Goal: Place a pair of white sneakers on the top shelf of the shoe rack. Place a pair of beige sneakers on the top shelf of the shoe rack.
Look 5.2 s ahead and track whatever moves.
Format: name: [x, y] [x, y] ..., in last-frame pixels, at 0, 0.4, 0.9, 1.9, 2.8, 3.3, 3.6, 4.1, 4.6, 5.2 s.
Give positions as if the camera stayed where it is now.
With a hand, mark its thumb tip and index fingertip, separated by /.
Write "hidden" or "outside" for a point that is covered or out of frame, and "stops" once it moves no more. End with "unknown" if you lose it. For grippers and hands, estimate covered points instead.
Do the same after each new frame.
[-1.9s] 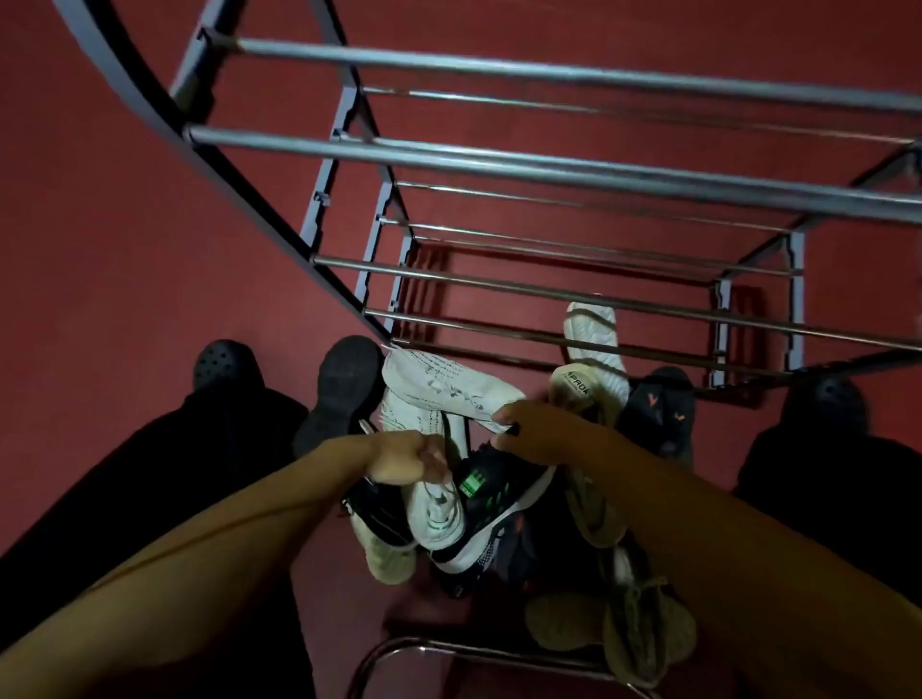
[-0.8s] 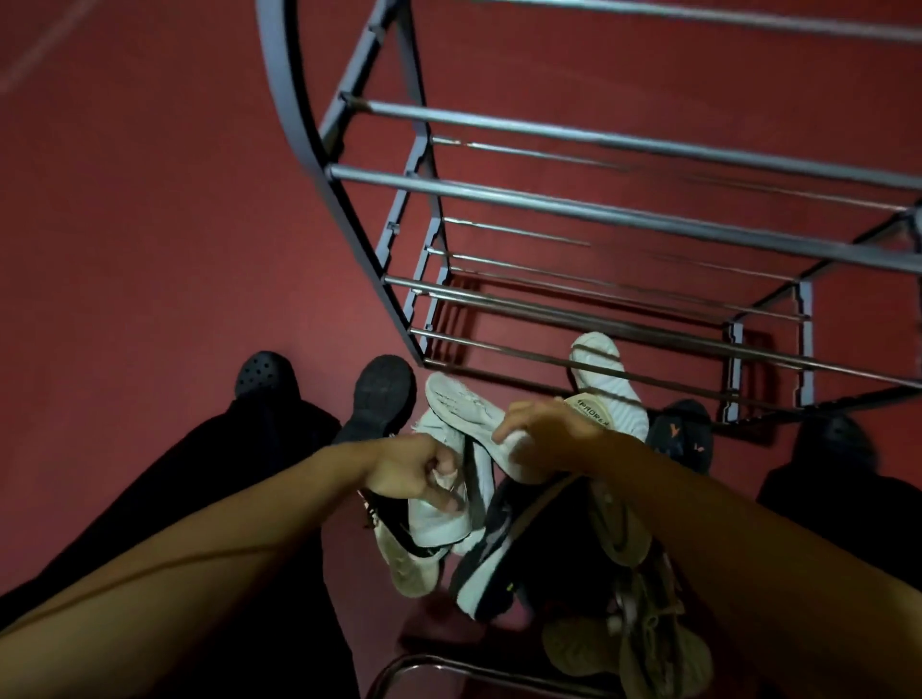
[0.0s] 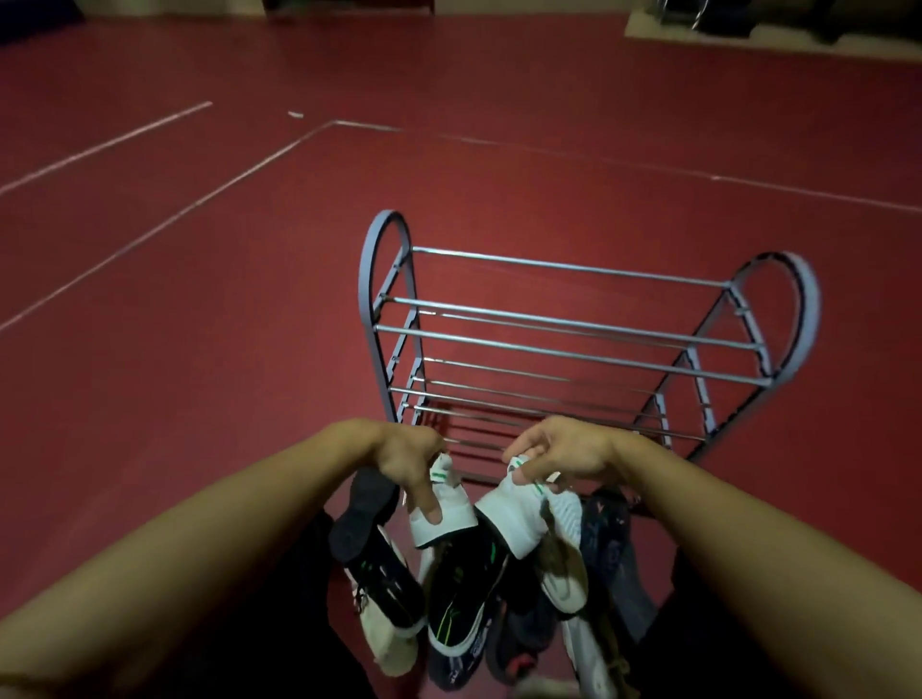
white sneaker with green heel tab: [442, 504] [456, 467] [460, 358] [461, 270] [460, 286] [458, 302] stops
white sneaker with green heel tab: [519, 507] [574, 474] [588, 343] [522, 271] [515, 287] [514, 301] stops
beige sneaker: [599, 678] [599, 678] [599, 678] [599, 678] [599, 678] [599, 678] [599, 678] [599, 678] [603, 687] [616, 697]
left hand: [434, 521]/[430, 494] [469, 509]/[464, 451] [470, 402]/[448, 352] [479, 330]/[469, 292] [464, 347]/[456, 298] [476, 433]/[462, 418] [497, 500]/[481, 471] [531, 541]/[510, 527] [550, 548]/[529, 539] [542, 531]/[520, 532]
right hand: [515, 482]/[507, 466] [567, 483]/[545, 435] [596, 377]/[570, 318] [504, 330]/[500, 271] [500, 353]/[521, 301] [530, 440]/[535, 409] [560, 528]/[570, 494] [590, 593]/[606, 578] [583, 613]/[614, 632] [597, 630]/[620, 651]

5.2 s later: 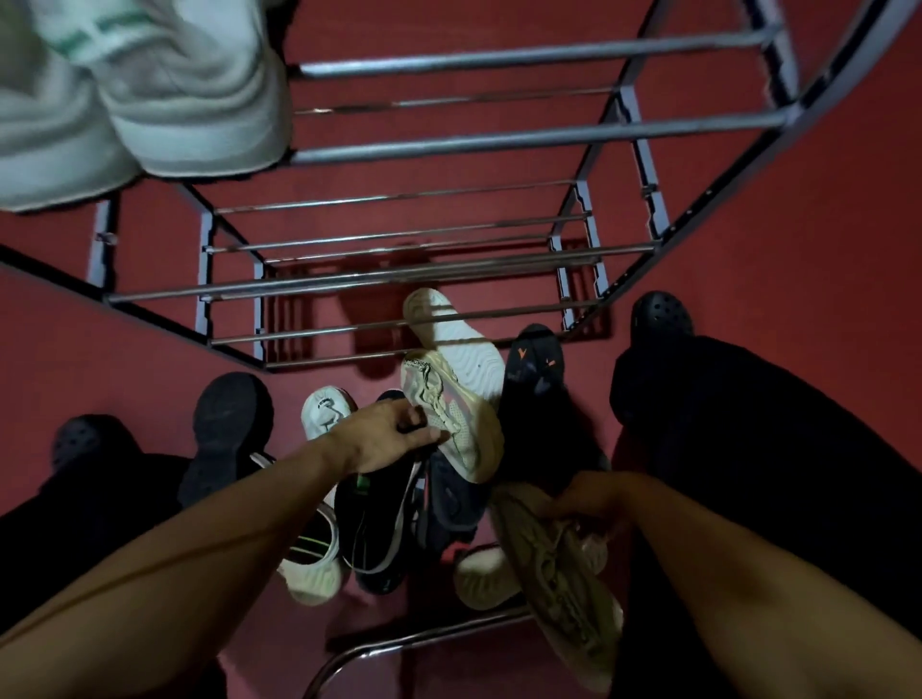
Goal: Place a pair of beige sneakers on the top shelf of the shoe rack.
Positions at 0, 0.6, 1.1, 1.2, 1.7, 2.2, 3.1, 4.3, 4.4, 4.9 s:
beige sneaker: [559, 579] [464, 471] [438, 422] [432, 444] [344, 441] [362, 432] [393, 425] outside outside [470, 5]
beige sneaker: [452, 418] [452, 418] [452, 418] [452, 418] [442, 420] [449, 418] [524, 435] outside outside [621, 9]
left hand: [443, 430]/[419, 431] [399, 441]/[390, 446] [389, 479]/[403, 477] [389, 500]/[401, 494] [335, 514]/[351, 485] [346, 502]/[353, 465] [352, 612]/[384, 562] outside outside [497, 84]/[465, 50]
right hand: [531, 514]/[559, 524] [436, 441]/[435, 435] [447, 378]/[492, 399] [432, 434]/[461, 433] [436, 432]/[466, 419] [467, 440]/[472, 451] [524, 556]/[527, 522] [843, 3]/outside outside [685, 46]/[676, 55]

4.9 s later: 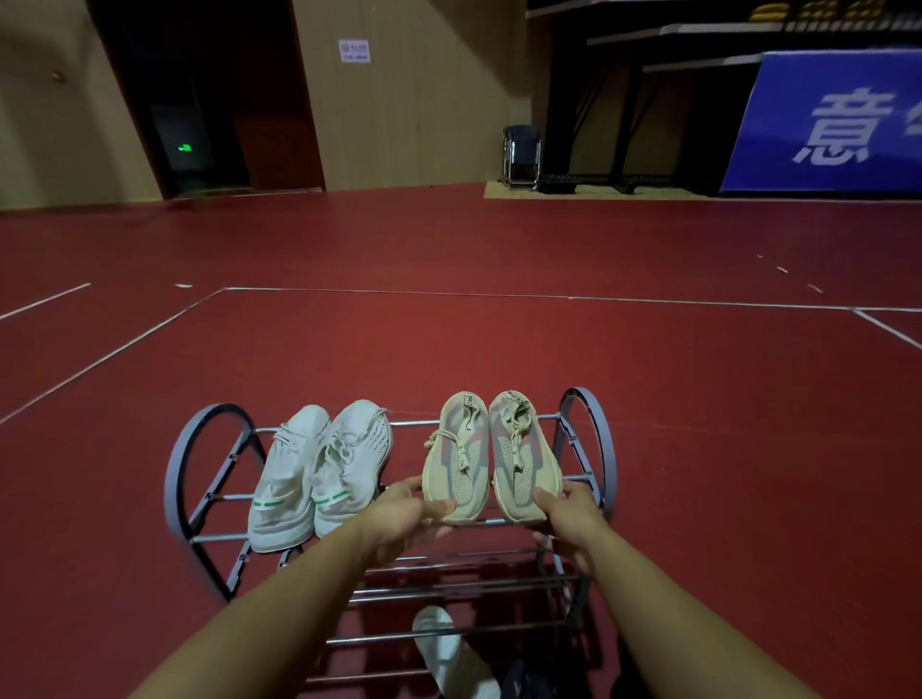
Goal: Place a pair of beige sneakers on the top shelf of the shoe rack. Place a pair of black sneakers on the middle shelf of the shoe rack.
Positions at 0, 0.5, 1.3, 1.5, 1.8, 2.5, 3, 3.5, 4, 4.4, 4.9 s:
left hand: [457, 508]/[449, 487] [457, 518]/[442, 472] outside outside outside outside outside outside outside outside outside
right hand: [534, 491]/[534, 491] [544, 493]/[560, 491] outside outside outside outside outside outside outside outside outside

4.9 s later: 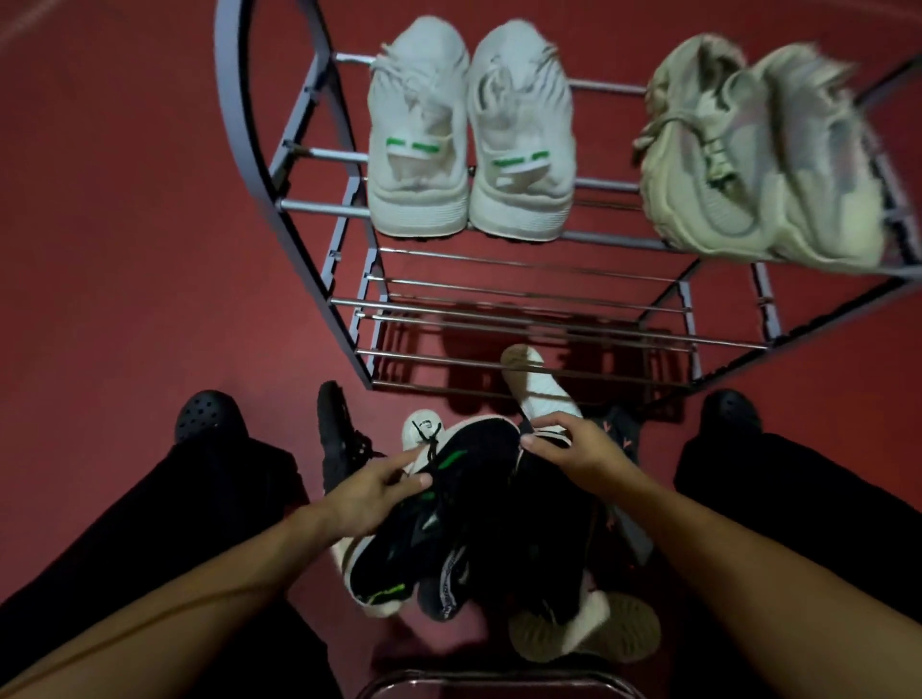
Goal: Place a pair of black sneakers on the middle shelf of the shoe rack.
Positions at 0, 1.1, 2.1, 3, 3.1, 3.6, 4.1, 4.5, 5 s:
black sneaker with green stripes: [439, 497] [491, 527] [479, 425] [435, 358] [427, 342] [448, 324] [444, 329] [437, 312] [436, 292]
black sneaker with green stripes: [552, 519] [552, 505] [588, 443] [589, 333] [572, 325] [534, 335] [534, 337] [529, 327] [530, 298]
left hand: [430, 480]/[437, 454] [482, 439]/[475, 427] [474, 463]/[478, 446] [412, 389]/[425, 376] [407, 370]/[421, 360] [419, 335]/[433, 317] [454, 404]/[454, 385] [440, 374]/[438, 349] [436, 341]/[436, 319]
right hand: [523, 444]/[529, 436] [592, 443]/[597, 459] [656, 423]/[646, 462] [686, 408]/[669, 401] [643, 405]/[630, 398] [532, 416]/[534, 381] [555, 416]/[548, 395] [541, 402]/[536, 381] [538, 351]/[532, 334]

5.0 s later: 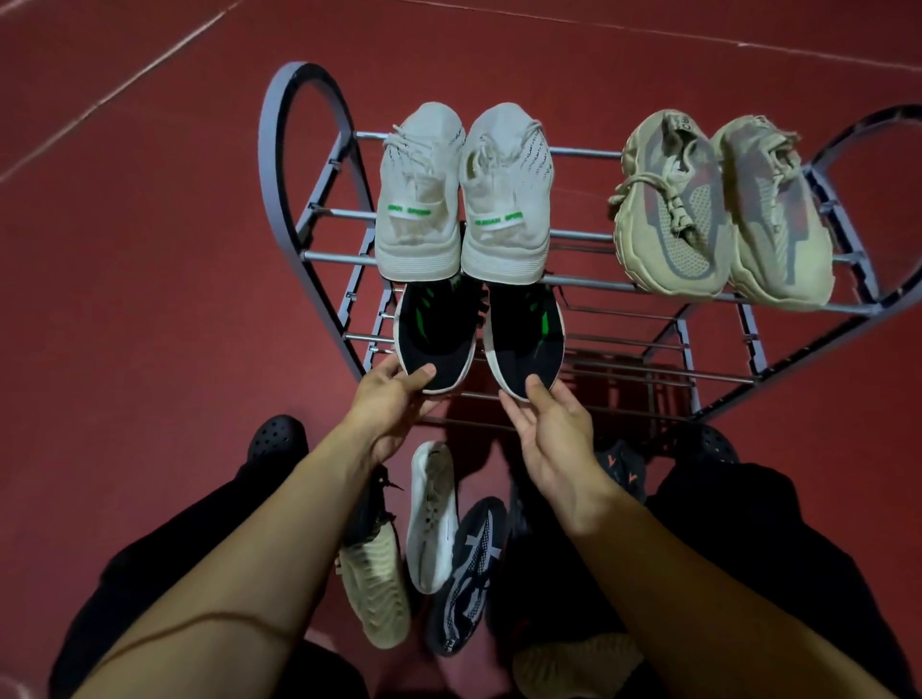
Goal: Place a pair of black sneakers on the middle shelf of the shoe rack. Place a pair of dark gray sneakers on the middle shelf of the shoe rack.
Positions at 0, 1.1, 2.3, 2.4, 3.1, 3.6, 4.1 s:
black sneaker with green stripes: [523, 334] [511, 320] stops
dark gray sneaker with orange marks: [533, 529] [533, 529] [533, 529] [536, 530] [520, 537] [504, 530] [505, 516]
dark gray sneaker with orange marks: [622, 473] [622, 473] [622, 473] [622, 473] [622, 473] [622, 473] [633, 504]
left hand: [436, 373]/[436, 353] [400, 354]/[382, 363] [487, 505]/[478, 503] [500, 513]/[491, 506] [536, 563]/[523, 540] [527, 533]/[498, 519] [530, 514]/[506, 508]
right hand: [528, 383]/[524, 367] [518, 393]/[525, 384] [537, 586]/[553, 564] [536, 564]/[549, 556] [560, 485]/[533, 509] [583, 552]/[575, 547] [578, 568]/[588, 560]

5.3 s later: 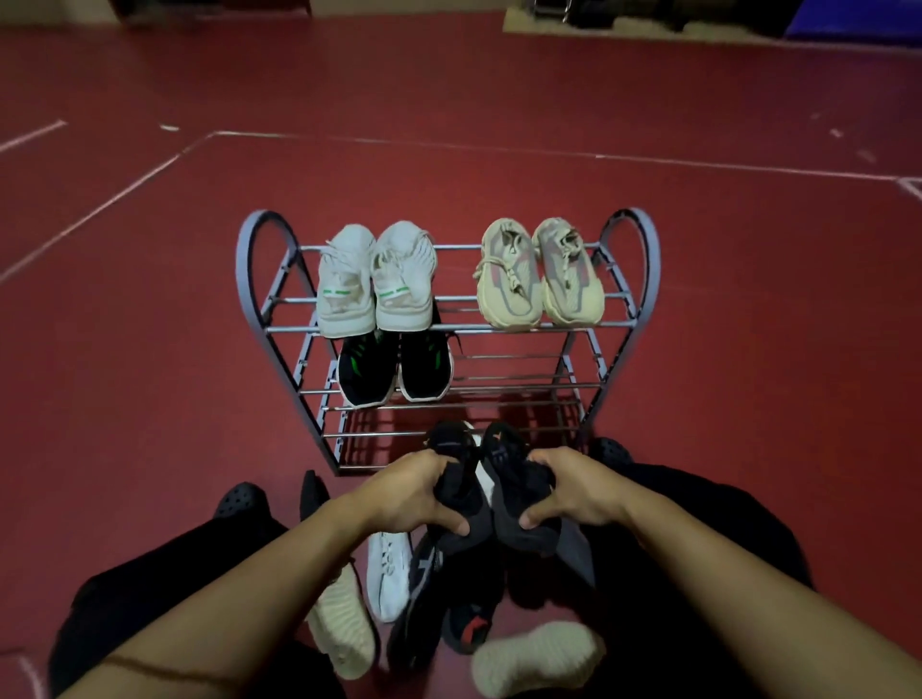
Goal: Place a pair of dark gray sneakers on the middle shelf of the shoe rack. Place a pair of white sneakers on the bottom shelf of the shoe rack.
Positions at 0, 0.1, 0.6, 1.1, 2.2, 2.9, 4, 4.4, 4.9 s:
dark gray sneaker with orange marks: [455, 483] [460, 477] [481, 392] [493, 361] [494, 352] stops
dark gray sneaker with orange marks: [519, 487] [530, 482] [549, 393] [547, 360] stops
plain white sneaker: [484, 476] [484, 476] [484, 476] [484, 476] [484, 476] [483, 474] [465, 498] [433, 498] [434, 501]
left hand: [469, 532]/[463, 504] [477, 533]/[468, 505] [493, 471]/[488, 450] [510, 399]/[506, 380] [454, 446]/[446, 450] [388, 502]/[380, 509] [387, 515]/[387, 519] [380, 539]/[379, 540] [361, 591]/[359, 569]
right hand: [520, 527]/[516, 486] [529, 525]/[527, 483] [543, 456]/[548, 417] [545, 395]/[549, 369] [517, 446]/[534, 443] [496, 491]/[510, 473] [456, 460]/[460, 485] [458, 505]/[458, 504] [445, 533]/[438, 519]

